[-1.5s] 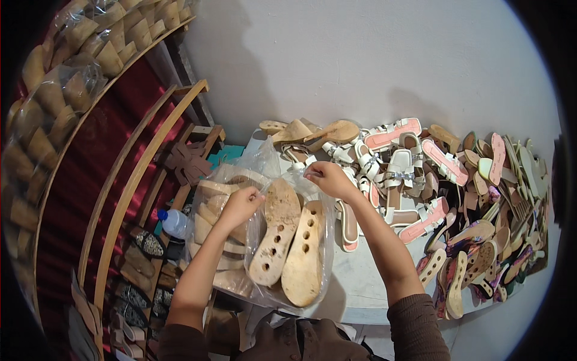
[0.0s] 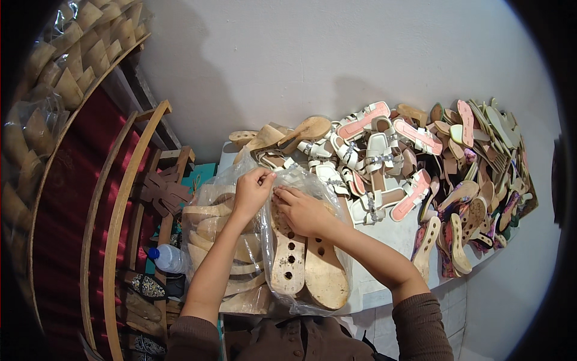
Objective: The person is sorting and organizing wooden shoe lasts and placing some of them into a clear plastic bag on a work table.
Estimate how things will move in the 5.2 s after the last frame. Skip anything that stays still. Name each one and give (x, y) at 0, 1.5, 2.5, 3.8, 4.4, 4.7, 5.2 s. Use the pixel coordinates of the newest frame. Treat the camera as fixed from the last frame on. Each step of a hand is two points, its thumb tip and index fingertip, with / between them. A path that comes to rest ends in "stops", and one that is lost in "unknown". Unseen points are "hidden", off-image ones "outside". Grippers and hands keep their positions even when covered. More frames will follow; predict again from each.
clear plastic bag of wooden lasts: (305, 242) (308, 248) (300, 251) (317, 273) (314, 266) (320, 272) (305, 244)
left hand: (275, 174)/(272, 176) (264, 239)/(255, 245) (335, 315)/(329, 305) (325, 301)/(324, 291) (307, 314)/(315, 310) (292, 308)/(285, 303) (282, 196)/(272, 177)
right hand: (285, 212)/(279, 200) (322, 214)/(322, 189) (351, 290)/(336, 278) (361, 254)/(354, 251) (358, 259)/(355, 258) (362, 242)/(358, 224) (315, 182)/(319, 174)

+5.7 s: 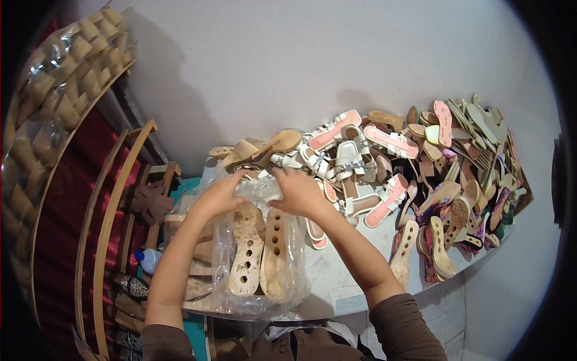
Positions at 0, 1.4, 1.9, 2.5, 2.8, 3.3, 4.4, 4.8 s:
wooden wedge last with holes: (275, 144) (275, 144) (273, 144) (303, 152) (337, 204) (354, 246) (365, 251) (365, 251)
golden wooden wedge last with holes: (385, 118) (385, 118) (385, 118) (385, 118) (385, 118) (385, 118) (385, 119) (401, 105)
left hand: (246, 197)/(244, 181) (319, 168)/(311, 159) (301, 180)/(290, 171) (291, 180)/(287, 179) (336, 219)/(322, 211) (347, 268)/(338, 255) (384, 146)/(377, 129) (380, 143)/(369, 129)
right hand: (279, 191)/(281, 184) (334, 168)/(331, 163) (286, 143)/(293, 131) (328, 178)/(323, 168) (357, 242)/(350, 238) (362, 286)/(353, 282) (381, 123)/(380, 112) (408, 116)/(413, 106)

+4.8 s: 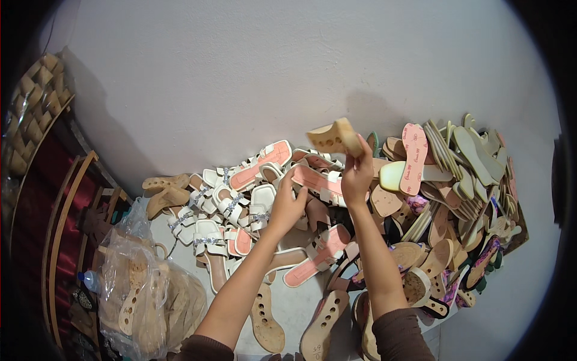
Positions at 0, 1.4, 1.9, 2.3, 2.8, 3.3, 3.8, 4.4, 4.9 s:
wooden wedge last with holes: (264, 319) (260, 307) (258, 321) (256, 317) (253, 310) (102, 328) (126, 320) (132, 317) (129, 312)
golden wooden wedge last with holes: (335, 138) (278, 321) (266, 321) (264, 312) (260, 323) (91, 310) (105, 288) (108, 284) (106, 280)
left hand: (304, 190)/(293, 170) (276, 347)/(261, 339) (277, 347)/(258, 329) (262, 316)/(261, 308) (259, 328)/(242, 307) (106, 282)/(102, 266) (113, 282)/(113, 282) (109, 281)/(115, 287) (108, 276)/(114, 279)
right hand: (348, 153)/(356, 139) (270, 303)/(265, 279) (241, 277)/(247, 264) (269, 310)/(276, 300) (265, 314)/(259, 307) (104, 278)/(103, 282) (118, 270)/(121, 275) (124, 269)/(126, 268) (122, 263)/(135, 252)

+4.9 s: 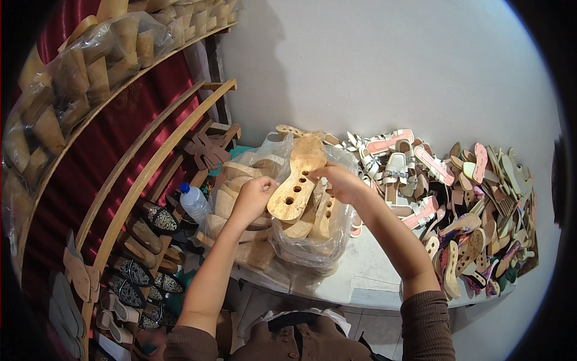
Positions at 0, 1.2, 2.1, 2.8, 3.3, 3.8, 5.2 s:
wooden wedge last with holes: (300, 221) (308, 204) stops
tan wooden wedge last: (315, 142) (315, 142) (315, 142) (315, 142) (298, 150) (290, 144) (346, 161)
tan wooden last with holes: (291, 131) (291, 131) (291, 131) (287, 128) (289, 142) (292, 134) (355, 142)
left hand: (280, 181)/(278, 188) (270, 162)/(271, 155) (406, 164)/(396, 157) (326, 115)/(315, 113) (311, 137)/(309, 142) (304, 132)/(307, 141) (353, 151)/(345, 158)
right hand: (315, 169)/(316, 167) (362, 166)/(358, 158) (385, 176)/(379, 172) (322, 148)/(323, 137) (311, 160)/(312, 146) (325, 142)/(321, 131) (378, 156)/(374, 151)

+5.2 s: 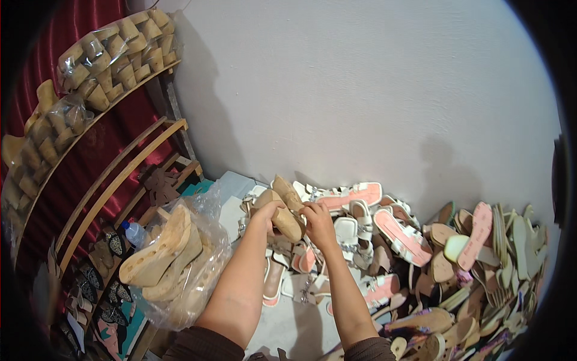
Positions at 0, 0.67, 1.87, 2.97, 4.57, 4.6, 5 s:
clear plastic bag of wooden lasts: (180, 271) (180, 271) (193, 285) (169, 279) (184, 274) stops
wooden wedge last with holes: (173, 269) (173, 269) (168, 290) (159, 266) (168, 284) stops
golden wooden wedge last with holes: (160, 248) (160, 248) (174, 249) (165, 256) (159, 254) stops
tan wooden wedge last: (279, 217) (265, 297) stops
tan wooden last with holes: (290, 196) (301, 283) (213, 313) stops
left hand: (286, 207)/(282, 211) (118, 260)/(109, 241) (167, 251)/(176, 251) (142, 239)/(139, 248) (146, 215)/(158, 207) (142, 220)/(156, 213) (140, 235)/(163, 229)
right hand: (310, 219)/(302, 213) (308, 316)/(306, 311) (171, 252)/(206, 248) (174, 260)/(190, 248) (222, 225)/(230, 210) (222, 230)/(230, 213) (232, 261)/(244, 245)

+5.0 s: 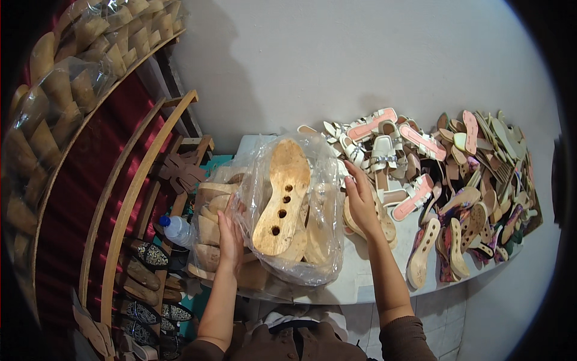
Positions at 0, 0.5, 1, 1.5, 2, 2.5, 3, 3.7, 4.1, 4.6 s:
tan wooden wedge last: (353, 221) (353, 221) (353, 221) (349, 213) (357, 232) (361, 245) (364, 241) (361, 241) (379, 237) (382, 215)
tan wooden last with holes: (383, 221) (383, 221) (390, 210) (400, 206) (409, 222) (410, 238) (398, 241) (393, 243) (426, 239) (443, 205)
left hand: (219, 209)/(236, 196) (305, 305)/(312, 288) (377, 277)/(380, 271) (364, 231)/(356, 232) (365, 242)/(362, 244) (365, 258)/(358, 253) (372, 245)/(364, 251) (373, 252)/(367, 249) (386, 248)/(368, 238) (349, 226)/(345, 219)
right hand: (347, 179)/(346, 164) (363, 219)/(360, 213) (371, 239)/(380, 216) (376, 236)/(379, 223) (389, 250)/(388, 238) (385, 267)/(386, 254) (381, 249)/(383, 237) (373, 240)/(363, 245) (388, 235)/(375, 237) (407, 181)/(392, 187)

